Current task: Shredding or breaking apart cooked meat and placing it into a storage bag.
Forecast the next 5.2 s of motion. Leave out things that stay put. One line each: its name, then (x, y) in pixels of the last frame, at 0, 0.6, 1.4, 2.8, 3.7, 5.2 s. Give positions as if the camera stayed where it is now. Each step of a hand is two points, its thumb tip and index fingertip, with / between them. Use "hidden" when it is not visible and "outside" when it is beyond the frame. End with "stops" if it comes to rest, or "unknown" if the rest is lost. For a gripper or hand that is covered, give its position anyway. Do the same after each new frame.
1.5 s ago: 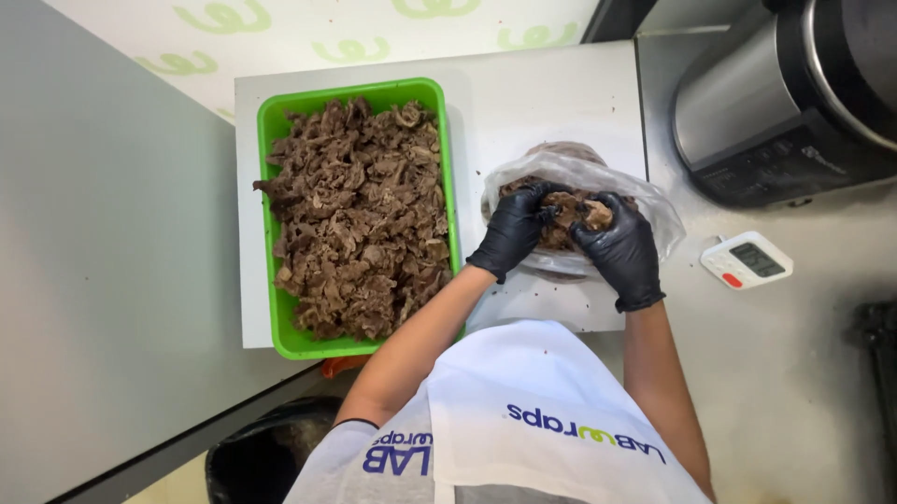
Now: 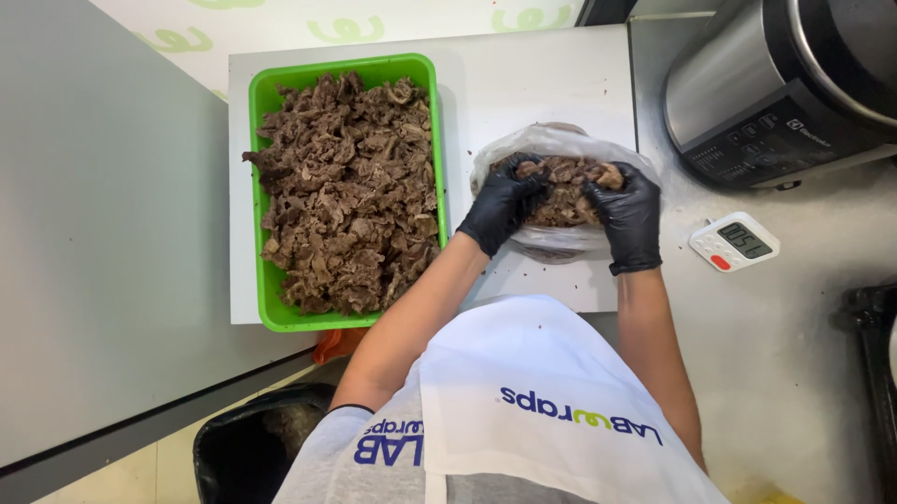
light brown chunk of cooked meat: (608, 176) (609, 180) (609, 181) (592, 197) (611, 181) (595, 188)
left hand: (548, 171)/(544, 167) (543, 186)/(557, 164) (543, 175)/(538, 156) (531, 169)/(531, 147) (552, 174)/(550, 158) (526, 176)/(540, 158)
right hand: (580, 185)/(594, 170) (589, 189)/(598, 166) (597, 180)/(615, 169) (588, 192)/(589, 175) (589, 189)/(601, 165) (575, 183)/(585, 173)

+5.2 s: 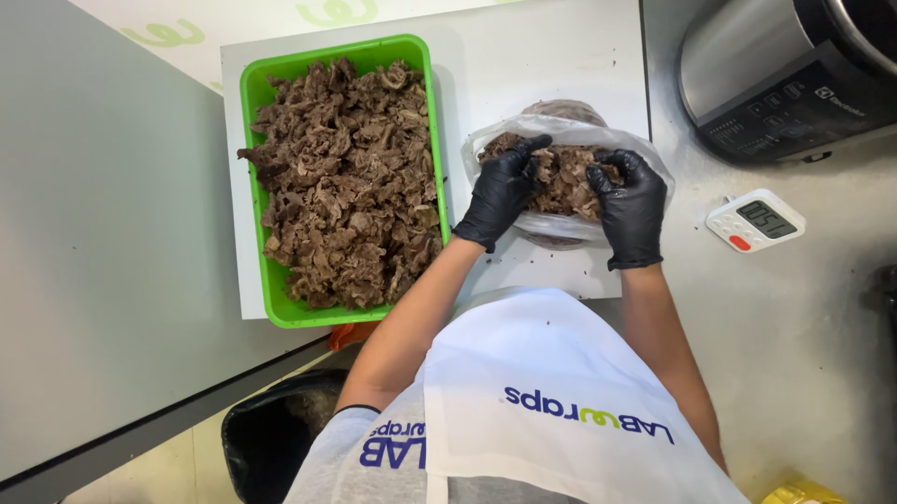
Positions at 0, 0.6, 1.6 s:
light brown chunk of cooked meat: (610, 174) (575, 170) (571, 178)
left hand: (535, 163)/(550, 143) (575, 180)/(580, 153) (566, 184)/(558, 162)
right hand: (588, 169)/(599, 158) (572, 165)/(586, 159) (559, 194)/(571, 158)

